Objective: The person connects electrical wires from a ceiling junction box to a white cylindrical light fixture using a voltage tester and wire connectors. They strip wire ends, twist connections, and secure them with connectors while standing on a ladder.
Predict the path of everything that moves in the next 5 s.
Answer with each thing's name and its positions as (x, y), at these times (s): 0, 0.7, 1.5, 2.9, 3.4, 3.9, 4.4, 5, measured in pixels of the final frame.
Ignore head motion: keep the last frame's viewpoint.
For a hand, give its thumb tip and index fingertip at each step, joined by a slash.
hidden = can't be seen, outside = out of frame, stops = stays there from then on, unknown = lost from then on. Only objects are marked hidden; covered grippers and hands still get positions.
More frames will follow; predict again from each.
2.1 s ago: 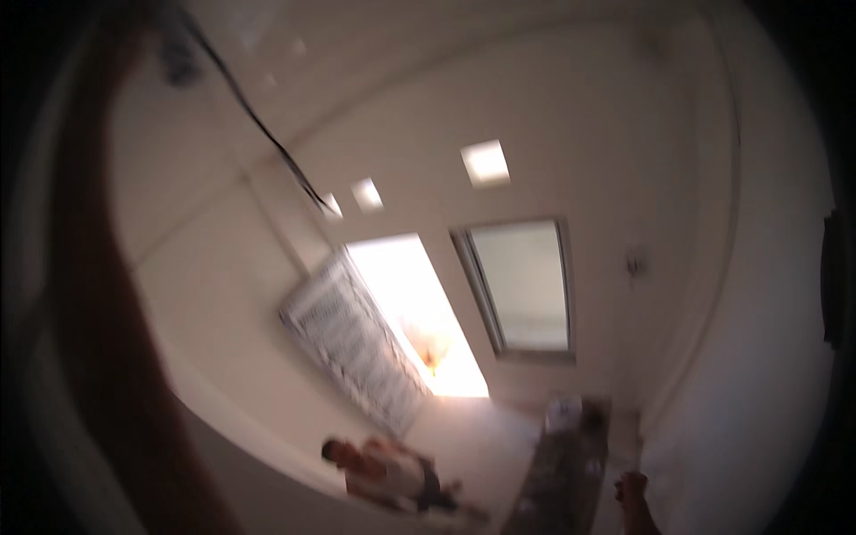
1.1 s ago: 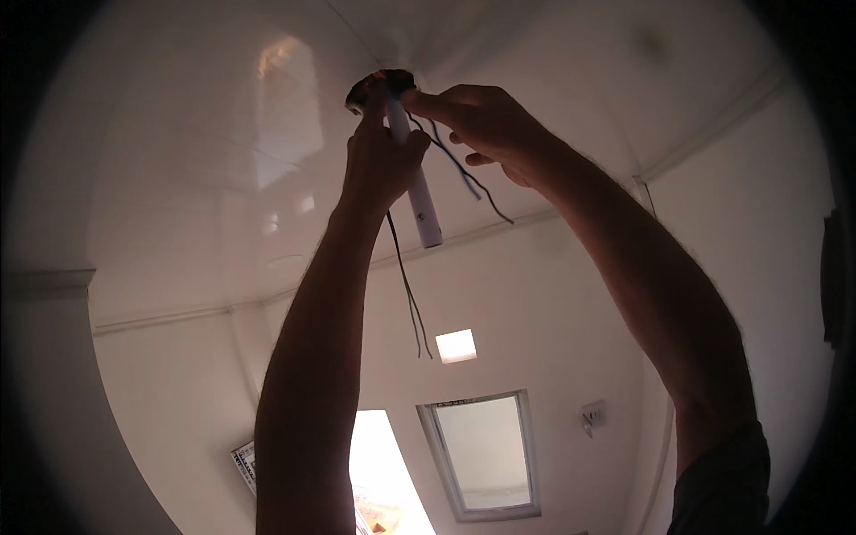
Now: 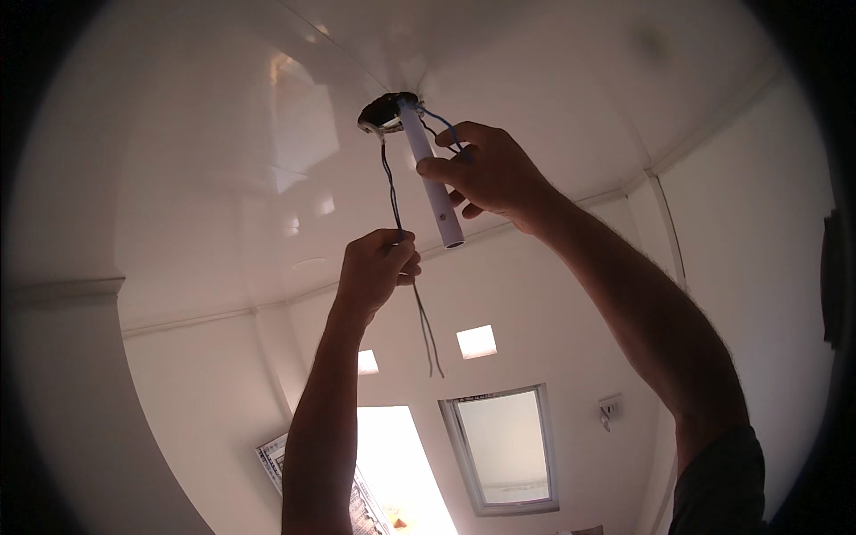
white cylindrical fixture rod: (432, 177) (437, 176) (419, 190) hidden hidden hidden (386, 198) (382, 195)
long pair of wires: (405, 249) (445, 263) (437, 272) hidden hidden hidden (474, 232) (474, 232)
left hand: (409, 240)/(411, 239) (436, 217)/(437, 222) (406, 158)/(420, 154) unknown
right hand: (423, 167)/(443, 155) (461, 328)/(459, 320) (460, 341)/(444, 324) unknown

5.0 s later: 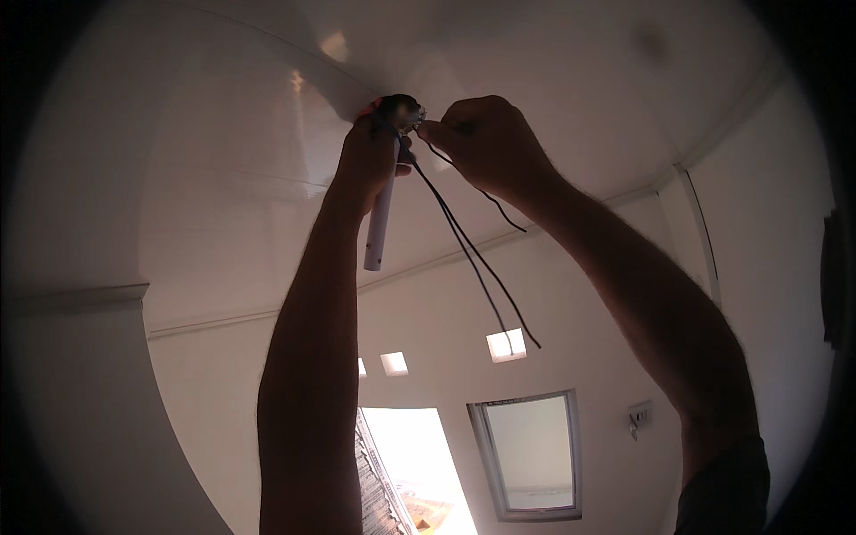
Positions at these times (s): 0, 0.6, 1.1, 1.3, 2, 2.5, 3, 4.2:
white cylindrical fixture rod: (383, 202) (382, 206) (376, 212) (377, 207) (378, 216) (376, 223) hidden hidden
short blue wire: (437, 126) (454, 97) (452, 118) (447, 120) (457, 123) (452, 142) (472, 99) hidden
right hand: (423, 127)/(450, 145) (453, 99)/(493, 130) (458, 121)/(477, 164) (452, 122)/(470, 162) (458, 125)/(472, 155) (458, 147)/(463, 184) (539, 100)/(481, 103) (452, 178)/(440, 123)

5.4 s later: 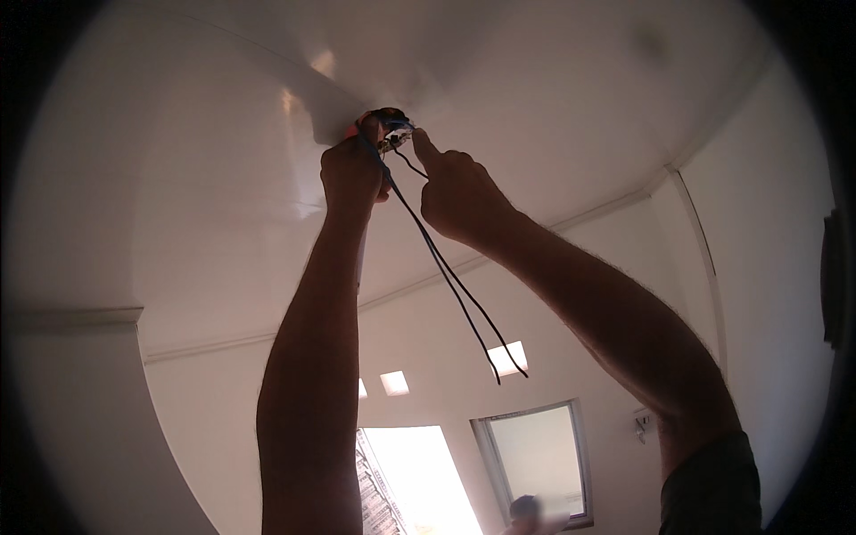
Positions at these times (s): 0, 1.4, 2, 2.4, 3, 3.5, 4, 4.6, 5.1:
white cylindrical fixture rod: hidden hidden hidden hidden (320, 245) (322, 242) (324, 246) (323, 222) (325, 227)
short blue wire: (405, 124) (423, 140) (392, 134) (373, 131) (401, 158) (400, 140) (388, 137) (400, 141) (400, 141)
short black wire: (417, 170) (417, 170) (417, 170) (417, 170) (400, 176) (399, 181) (382, 165) (408, 152) (430, 162)
left hand: (373, 119)/(383, 150) (353, 152)/(349, 138) (351, 153)/(358, 135) (348, 148)/(356, 144) (347, 151)/(358, 156) (345, 153)/(362, 150) (354, 148)/(364, 158) (350, 142)/(358, 156) (342, 150)/(353, 152)
right hand: (436, 191)/(426, 137) (421, 175)/(409, 131) (385, 170)/(369, 132) (390, 156)/(363, 134) (412, 180)/(405, 170) (406, 155)/(396, 151) (387, 157)/(382, 143) (424, 160)/(418, 153) (451, 178)/(430, 166)

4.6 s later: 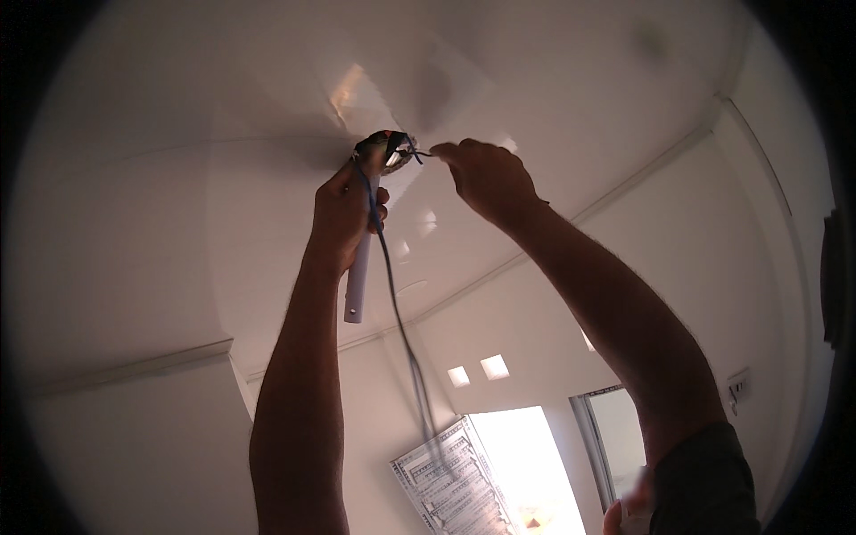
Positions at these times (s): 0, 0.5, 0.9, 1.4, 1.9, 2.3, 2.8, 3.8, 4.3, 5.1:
white cylindrical fixture rod: (362, 246) (367, 250) (371, 246) (371, 251) (379, 245) (379, 254) (379, 259) (382, 250) (386, 252) (390, 247)
short blue wire: (416, 155) (416, 155) (416, 155) (416, 155) (416, 155) (416, 155) (416, 155) (416, 155) (416, 155) (394, 138)
short black wire: (431, 155) (443, 167) (414, 165) (398, 180) (404, 181) (407, 179) (409, 181) (403, 154) (386, 175) (392, 152)
right hand: (449, 159)/(442, 153) (468, 179)/(447, 170) (421, 178)/(414, 168) (395, 194)/(405, 200) (404, 205)/(405, 206) (407, 186)/(411, 211) (410, 166)/(411, 183) (412, 132)/(411, 144) (395, 178)/(397, 182) (394, 138)/(396, 130)

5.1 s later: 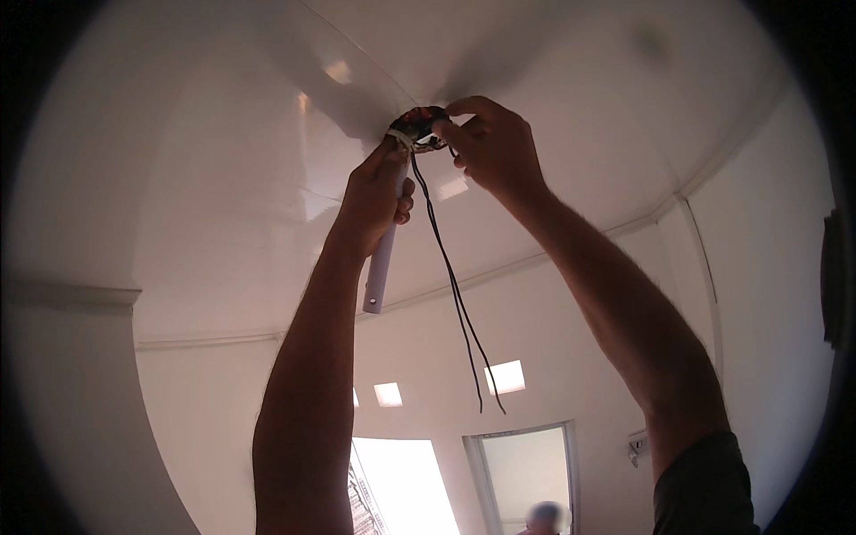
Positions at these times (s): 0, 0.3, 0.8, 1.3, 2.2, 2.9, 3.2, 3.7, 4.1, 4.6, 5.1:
white cylindrical fixture rod: (385, 237) (393, 237) (389, 237) (369, 235) (361, 236) (361, 242) (350, 242) (356, 242) (358, 242) (357, 242) (366, 243)
short blue wire: (447, 126) (442, 129) (429, 108) (433, 120) (436, 130) (449, 129) (449, 129) (428, 117) stops
short black wire: (435, 139) (436, 138) hidden hidden (420, 160) (414, 167) (412, 183) (428, 153) (434, 140) (412, 134) (436, 126)
left hand: (400, 153)/(414, 151) (400, 149)/(416, 150) (385, 155)/(404, 152) (368, 155)/(384, 163) (364, 157)/(380, 168) (395, 168)/(394, 164) (397, 170)/(396, 158) (389, 160)/(396, 160) (389, 156)/(391, 165) (391, 159)/(394, 166) (394, 155)/(398, 164)
right hand: (443, 126)/(446, 120) (442, 146)/(443, 133) (437, 117)/(441, 119) (419, 152)/(423, 144) (437, 156)/(430, 162) (422, 157)/(423, 172) (420, 162)/(413, 159) (431, 125)/(426, 133) (431, 152)/(420, 148) (408, 132)/(419, 149) (425, 126)/(433, 135)

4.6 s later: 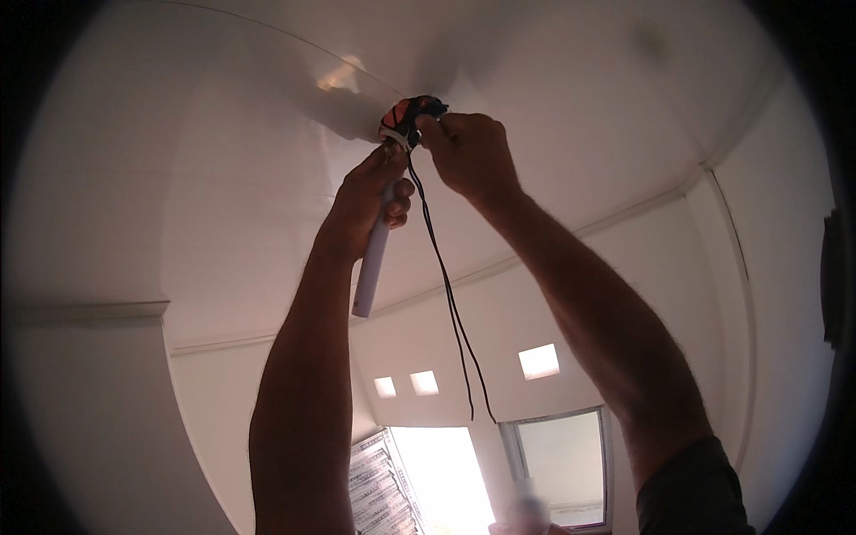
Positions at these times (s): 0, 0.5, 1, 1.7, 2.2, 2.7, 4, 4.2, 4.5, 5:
short black wire: (423, 126) (447, 115) (455, 119) (430, 124) (449, 124) (423, 116) (432, 131) (432, 135) (424, 126) (415, 127)
right hand: (418, 124)/(432, 141) (436, 116)/(445, 125) (442, 138)/(443, 150) (430, 115)/(425, 127) (447, 123)/(438, 139) (423, 106)/(420, 127) (433, 106)/(438, 134) (430, 116)/(440, 130) (424, 151)/(425, 116) (421, 142)/(418, 115)

